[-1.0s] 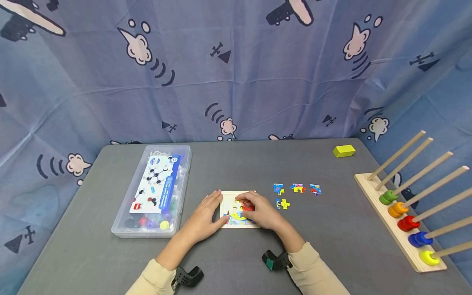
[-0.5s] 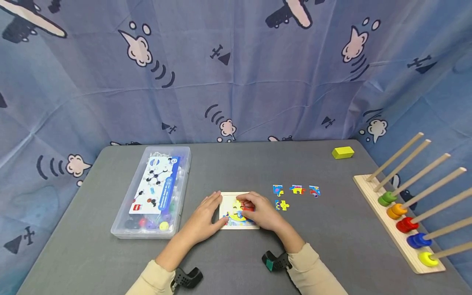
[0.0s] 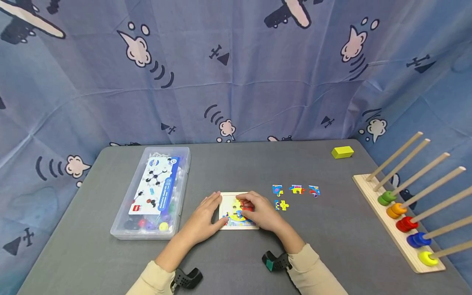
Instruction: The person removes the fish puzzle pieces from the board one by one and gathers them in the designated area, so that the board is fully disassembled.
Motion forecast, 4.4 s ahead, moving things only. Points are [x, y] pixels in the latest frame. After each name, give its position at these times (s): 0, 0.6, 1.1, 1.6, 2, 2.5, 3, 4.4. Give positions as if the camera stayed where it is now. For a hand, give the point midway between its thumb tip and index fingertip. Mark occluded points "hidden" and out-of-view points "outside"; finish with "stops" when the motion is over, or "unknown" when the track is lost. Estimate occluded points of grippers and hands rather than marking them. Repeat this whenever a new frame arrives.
yellow fish-body center puzzle piece: [238, 209] [243, 207] [273, 203] [299, 202] [300, 205] [299, 205] [299, 205] hidden
right hand: [246, 204] [252, 202] [281, 201] [306, 200] [308, 202] [308, 203] [309, 200] [279, 207]

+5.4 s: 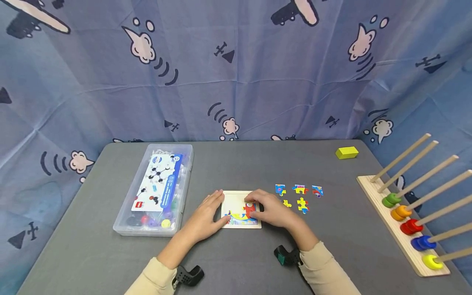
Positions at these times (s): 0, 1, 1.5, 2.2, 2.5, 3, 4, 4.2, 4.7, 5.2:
red fish-tail edge puzzle piece: [250, 210] [250, 209] [250, 209] [250, 211] [250, 211] [250, 210] [294, 204] [303, 205] [319, 206] [320, 206]
right hand: [255, 208] [256, 210] [257, 209] [260, 212] [260, 213] [258, 211] [299, 204] [309, 204] [325, 205] [326, 206]

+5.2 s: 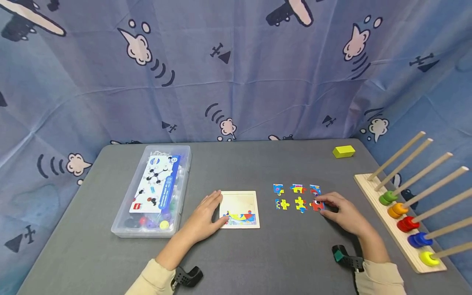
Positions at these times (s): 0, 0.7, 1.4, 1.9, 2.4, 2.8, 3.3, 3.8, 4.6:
right hand: [323, 205] [324, 203] [318, 199] [299, 201] [266, 206] [242, 213] [236, 216] stops

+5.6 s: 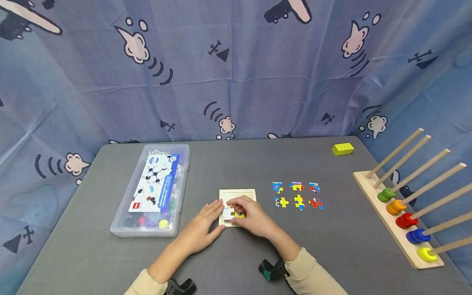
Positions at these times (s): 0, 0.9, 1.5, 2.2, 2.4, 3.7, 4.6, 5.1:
light blue corner puzzle piece with pink spot: [229, 212] [267, 212] [283, 219] [283, 220] [283, 221] hidden [285, 220] [285, 220]
right hand: [237, 212] [275, 211] [291, 218] [292, 220] [292, 220] [251, 215] [247, 218] [246, 217]

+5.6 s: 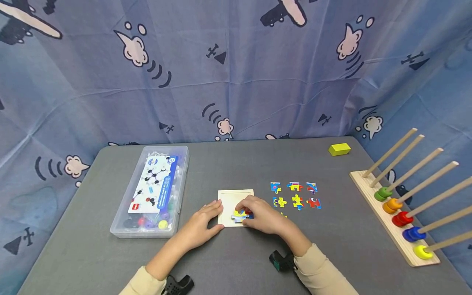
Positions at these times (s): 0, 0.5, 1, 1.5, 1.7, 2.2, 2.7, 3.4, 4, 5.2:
yellow and blue fish-belly edge puzzle piece: [240, 216] [264, 215] [297, 215] [303, 220] stops
right hand: [248, 216] [271, 215] [303, 216] [310, 220] [310, 221] [309, 221] [308, 218] [285, 212] [260, 213] [256, 216]

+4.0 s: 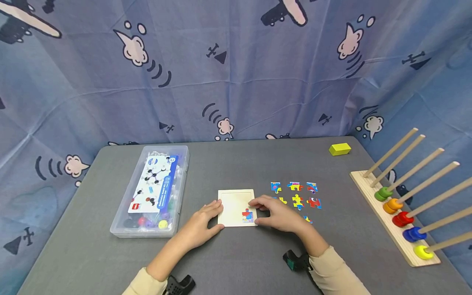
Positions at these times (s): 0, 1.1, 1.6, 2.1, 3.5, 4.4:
blue corner puzzle piece with red tab: [248, 216] [248, 215] [248, 215] [247, 215] [296, 212] [321, 220]
right hand: [260, 213] [256, 216] [256, 216] [255, 216] [302, 210] [326, 220]

